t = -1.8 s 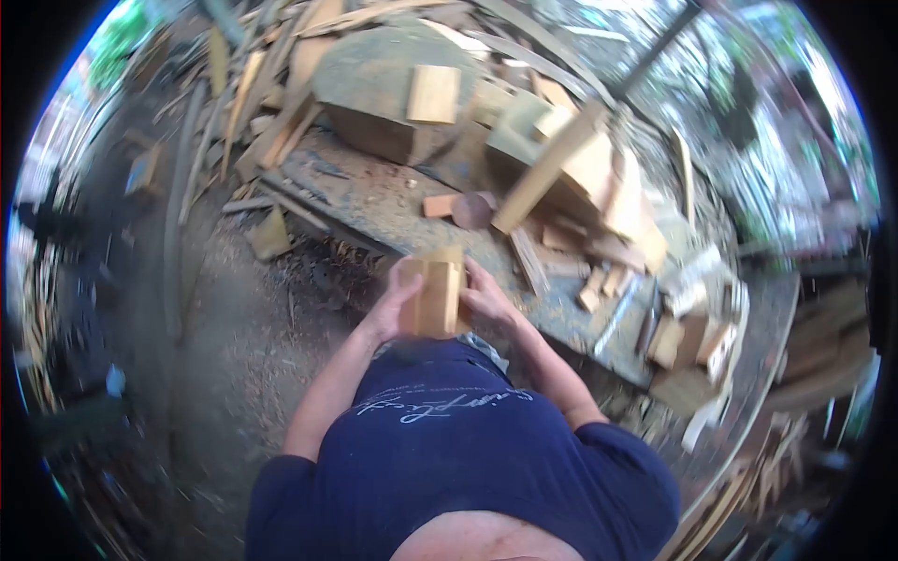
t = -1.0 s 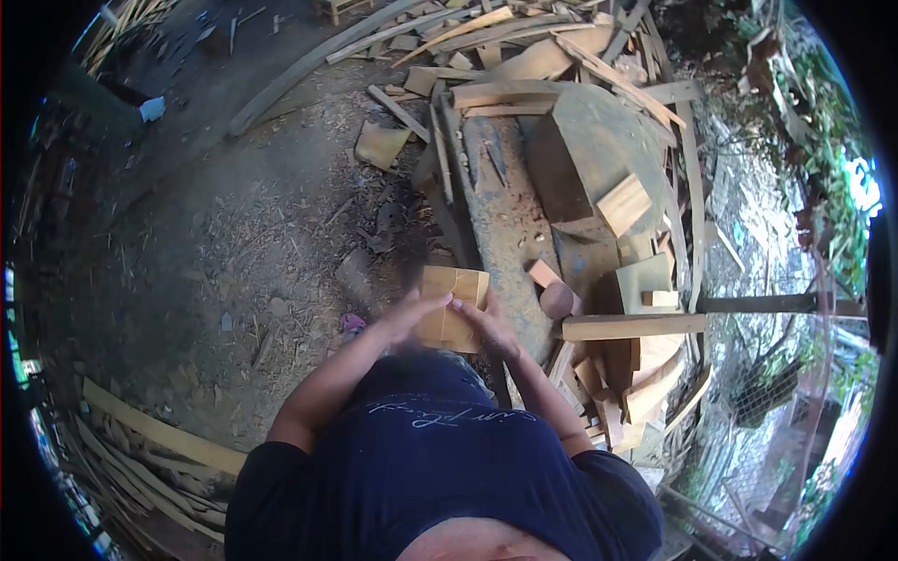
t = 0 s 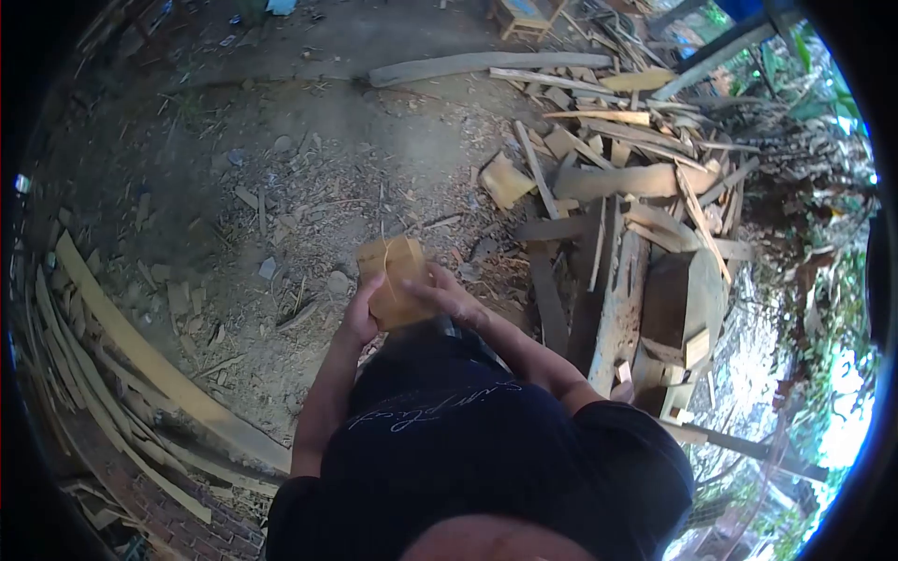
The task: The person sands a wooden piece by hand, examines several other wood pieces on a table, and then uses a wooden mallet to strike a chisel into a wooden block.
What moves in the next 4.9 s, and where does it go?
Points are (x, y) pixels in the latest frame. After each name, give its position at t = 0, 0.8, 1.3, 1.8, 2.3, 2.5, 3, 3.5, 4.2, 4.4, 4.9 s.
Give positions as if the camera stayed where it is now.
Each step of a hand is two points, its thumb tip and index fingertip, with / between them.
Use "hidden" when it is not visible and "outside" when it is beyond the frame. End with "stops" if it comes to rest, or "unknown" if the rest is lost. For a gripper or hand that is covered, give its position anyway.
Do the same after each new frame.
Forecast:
wooden block with wavy saw cut: (391, 280) (221, 120) (156, 108) (129, 103) (109, 103) (103, 104) (95, 100) (93, 79) (94, 56) (97, 50) hidden
plain pale wooden block: (420, 266) (231, 96) (159, 89) (129, 94) (109, 99) (100, 103) (93, 98) (93, 74) (94, 51) (99, 43) hidden
left hand: (377, 275)/(391, 267) (208, 117)/(224, 116) (142, 106)/(158, 104) (118, 97)/(126, 102) (101, 100)/(107, 104) (98, 104)/(106, 105) (87, 96)/(95, 96) (89, 75)/(93, 77) unknown
right hand: (409, 284)/(413, 269) (227, 95)/(236, 106) (159, 92)/(169, 98) (132, 95)/(140, 99) (106, 96)/(114, 98) (97, 98)/(105, 99) (94, 95)/(105, 93) (93, 73)/(100, 72) (98, 46)/(97, 53) (101, 42)/(101, 48) unknown

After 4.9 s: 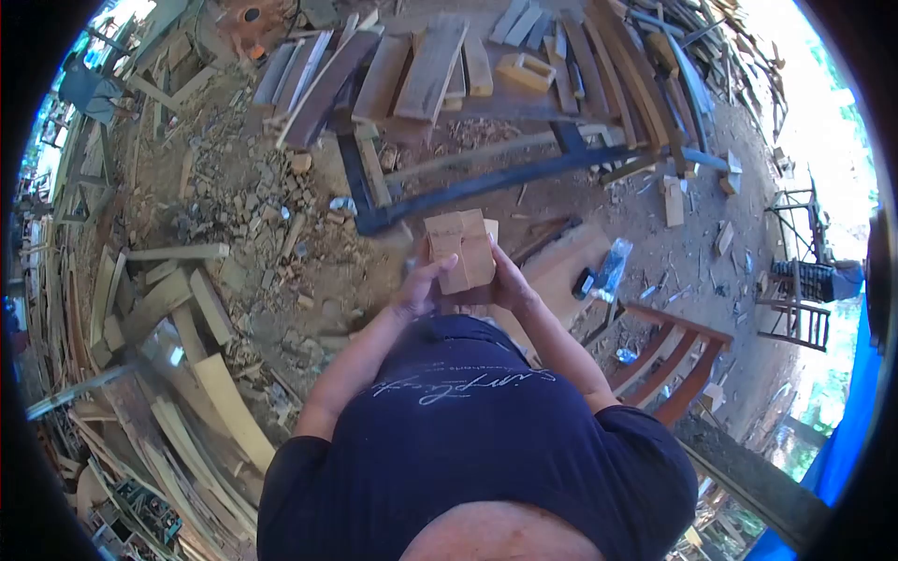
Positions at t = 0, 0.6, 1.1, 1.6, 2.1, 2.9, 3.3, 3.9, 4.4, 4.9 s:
wooden block with wavy saw cut: (459, 251) (465, 131) (511, 119) (511, 105) (522, 110) (502, 145) (456, 193) stops
plain pale wooden block: (487, 252) (531, 165) (677, 105) (689, 88) (685, 94) (685, 80) stops
wooden-handled chisel: hidden (576, 79) (576, 79) (576, 79) (576, 79) (573, 74) (571, 71) (561, 55) (541, 122) (531, 118)
left hand: (455, 259)/(449, 233) (461, 129)/(447, 117) (504, 110)/(501, 115) (508, 99)/(502, 103) (520, 102)/(508, 106) (501, 138)/(479, 146) (443, 184)/(428, 193) (433, 199)/(425, 206) (537, 254)/(537, 265) (579, 190)/(575, 202)
right hand: (491, 240)/(461, 248) (553, 151)/(534, 156) (698, 102)/(688, 104) (701, 94)/(683, 83) (690, 99)/(673, 102) (572, 72)/(574, 55) (566, 68)/(561, 63) (558, 60)/(551, 58) (541, 126)/(529, 124) (524, 117)/(512, 115)

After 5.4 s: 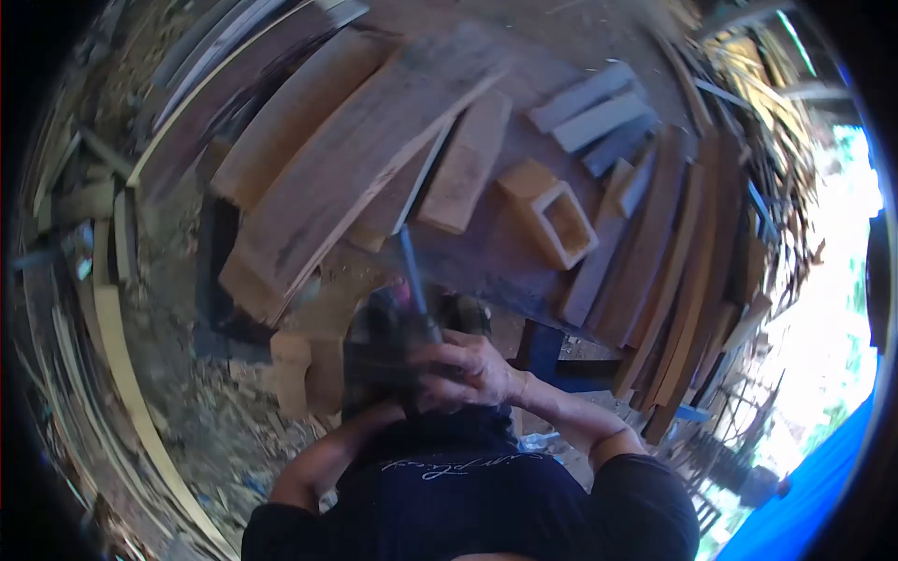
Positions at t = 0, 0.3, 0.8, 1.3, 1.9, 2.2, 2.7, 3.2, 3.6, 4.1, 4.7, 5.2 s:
wooden-handled chisel: (424, 330) (428, 349) (391, 466) (408, 474) (407, 446) (406, 443) (376, 444) (387, 446) (393, 452) (370, 471) (245, 457) (264, 437)
long curved wooden stick used as mallet: (675, 259) (675, 259) (675, 259) (675, 259) (675, 259) (675, 259) (675, 259) (675, 259) (676, 268) (708, 336) (659, 368) (625, 352)
left hand: (459, 393)/(462, 379) (404, 393)/(408, 379) (394, 470)/(392, 465) (423, 470)/(431, 468) (424, 443)/(435, 439) (421, 443)/(433, 438) (390, 444)/(398, 441) (404, 452)/(405, 449) (419, 462)/(418, 457) (411, 471)/(402, 467) (267, 447)/(269, 448) (306, 441)/(294, 438)
right hand: (430, 379)/(418, 357) (434, 402)/(424, 380) (411, 494)/(418, 466) (522, 445)/(527, 428) (504, 451)/(543, 438) (482, 471)/(499, 454) (470, 469)/(479, 457) (564, 440)/(575, 435) (635, 361)/(652, 352) (661, 416)/(662, 402) (595, 452)/(614, 406) (550, 450)/(578, 409)

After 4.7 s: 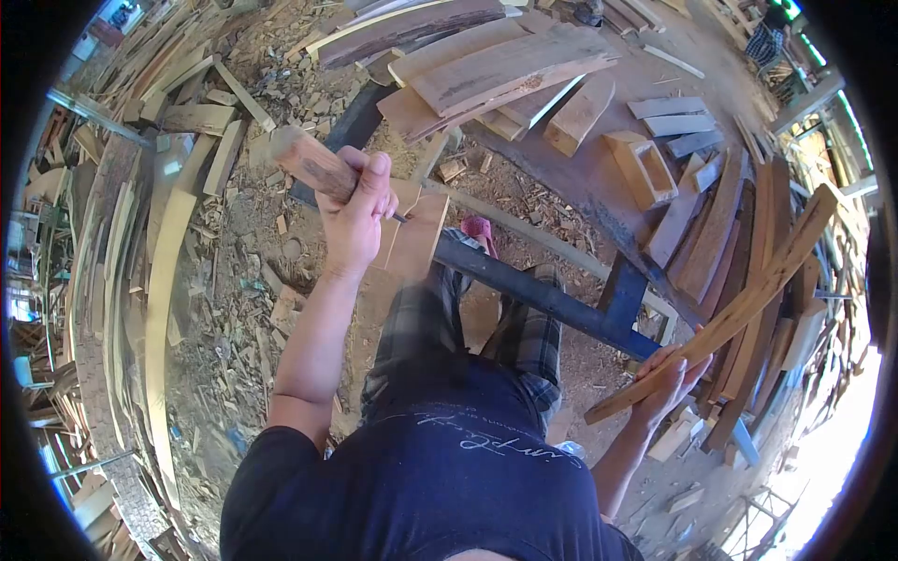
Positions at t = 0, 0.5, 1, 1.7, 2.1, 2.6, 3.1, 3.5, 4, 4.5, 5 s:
wooden-handled chisel: (334, 178) (364, 184) (398, 158) (366, 203) (379, 207) (371, 207) (379, 216) (383, 210) (312, 162) (352, 156) (385, 151)
long curved wooden stick used as mallet: (737, 311) (707, 283) (689, 284) (654, 287) (649, 288) (641, 281) (624, 278) (626, 278) (671, 295) (664, 288) (698, 214)
left hand: (379, 158)/(368, 182) (416, 184)/(391, 202) (432, 178)/(411, 171) (385, 219)/(374, 210) (397, 228)/(376, 211) (392, 233)/(388, 218) (402, 236)/(364, 228) (405, 231)/(364, 226) (352, 138)/(348, 153) (391, 149)/(378, 170) (434, 171)/(407, 177)
right hand: (690, 357)/(701, 328) (642, 348)/(668, 316) (624, 356)/(650, 325) (598, 366)/(623, 333) (595, 361)/(618, 333) (587, 360)/(611, 328) (574, 359)/(598, 328) (573, 363)/(598, 330) (597, 372)/(629, 319) (589, 373)/(619, 319) (623, 331)/(666, 261)

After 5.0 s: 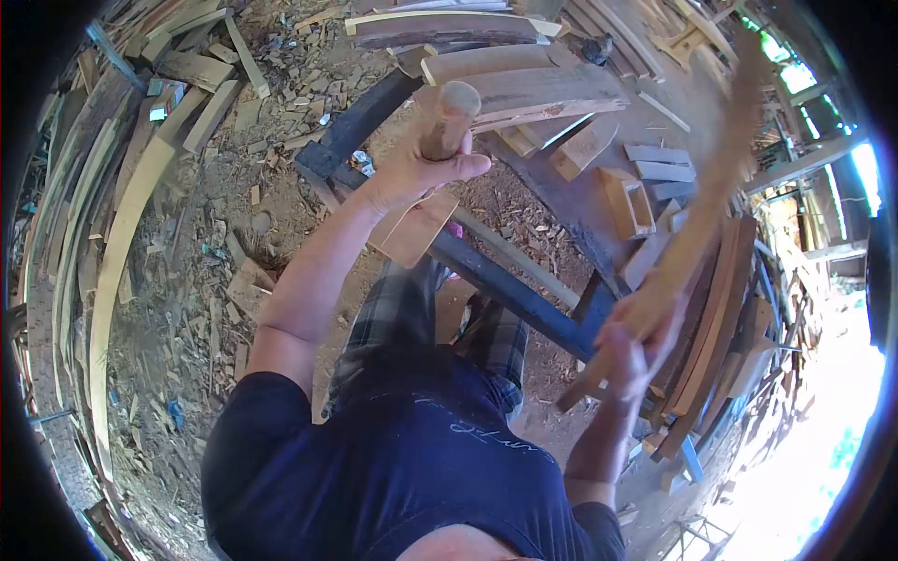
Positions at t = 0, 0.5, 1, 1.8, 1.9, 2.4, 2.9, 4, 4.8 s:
wooden block with wavy saw cut: (414, 224) (414, 224) (414, 224) (371, 254) (367, 255) hidden hidden (375, 335) (261, 203)
wooden-handled chisel: (442, 137) (456, 144) (388, 144) (368, 202) (369, 204) (387, 272) (321, 239) (302, 194) (359, 193)
long curved wooden stick used as mallet: (688, 245) (696, 187) (521, 234) (497, 259) (498, 257) (464, 234) (317, 172) (296, 80) (460, 79)
left hand: (484, 167)/(455, 166) (487, 171)/(471, 165) (431, 171)/(406, 169) (371, 225)/(345, 206) (378, 222)/(358, 207) (391, 280)/(379, 260) (339, 252)/(330, 228) (362, 332)/(359, 343) (227, 187)/(238, 181)
right hand: (621, 327)/(655, 278) (639, 302)/(688, 213) (512, 308)/(539, 267) (487, 333)/(510, 297) (484, 329)/(510, 292) (455, 326)/(464, 285) (351, 223)/(320, 212) (305, 152)/(302, 170) (439, 180)/(412, 196)

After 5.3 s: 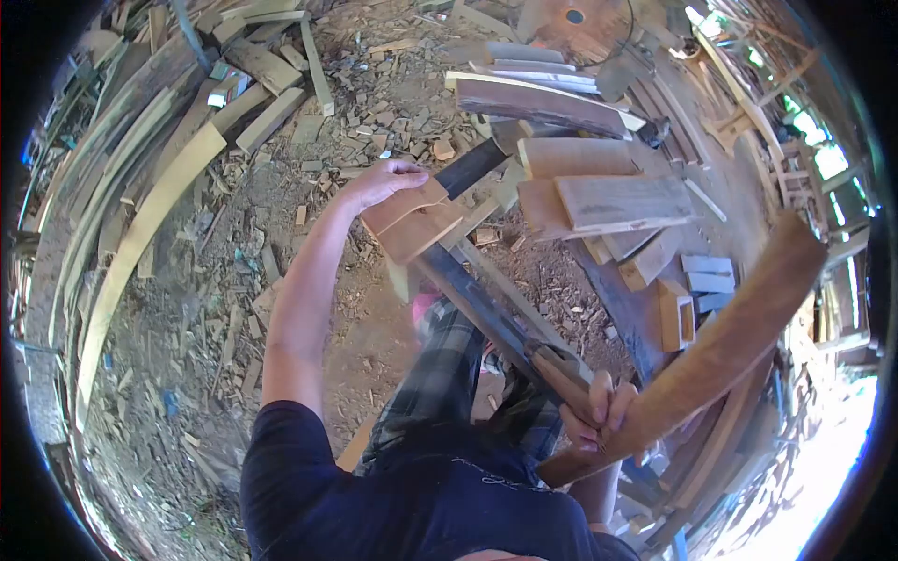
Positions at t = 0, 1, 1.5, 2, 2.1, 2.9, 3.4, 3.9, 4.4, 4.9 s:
wooden block with wavy saw cut: (411, 215) (430, 228) stops
wooden-handled chisel: (558, 379) (435, 138) (446, 135) (439, 127) (444, 122) (441, 135) (435, 116) (461, 121) (435, 106) (431, 101)
long curved wooden stick used as mallet: (709, 365) (685, 297) (672, 307) (632, 263) (616, 231) (597, 215) (616, 189) (674, 155) (748, 203) (752, 202)
left hand: (429, 177)/(423, 177) (493, 162)/(469, 162) (489, 139)/(466, 152) (480, 130)/(463, 148) (484, 127)/(469, 143) (487, 122)/(472, 135) (471, 122)/(458, 139) (491, 125)/(477, 135) (472, 117)/(457, 130) (468, 114)/(450, 123)
right hand: (647, 457)/(618, 426) (613, 386)/(602, 314) (597, 411)/(593, 349) (593, 355)/(602, 297) (603, 314)/(622, 260) (625, 243)/(641, 189) (606, 210)/(623, 152) (635, 199)/(658, 115) (597, 208)/(608, 142) (647, 139)/(669, 96)

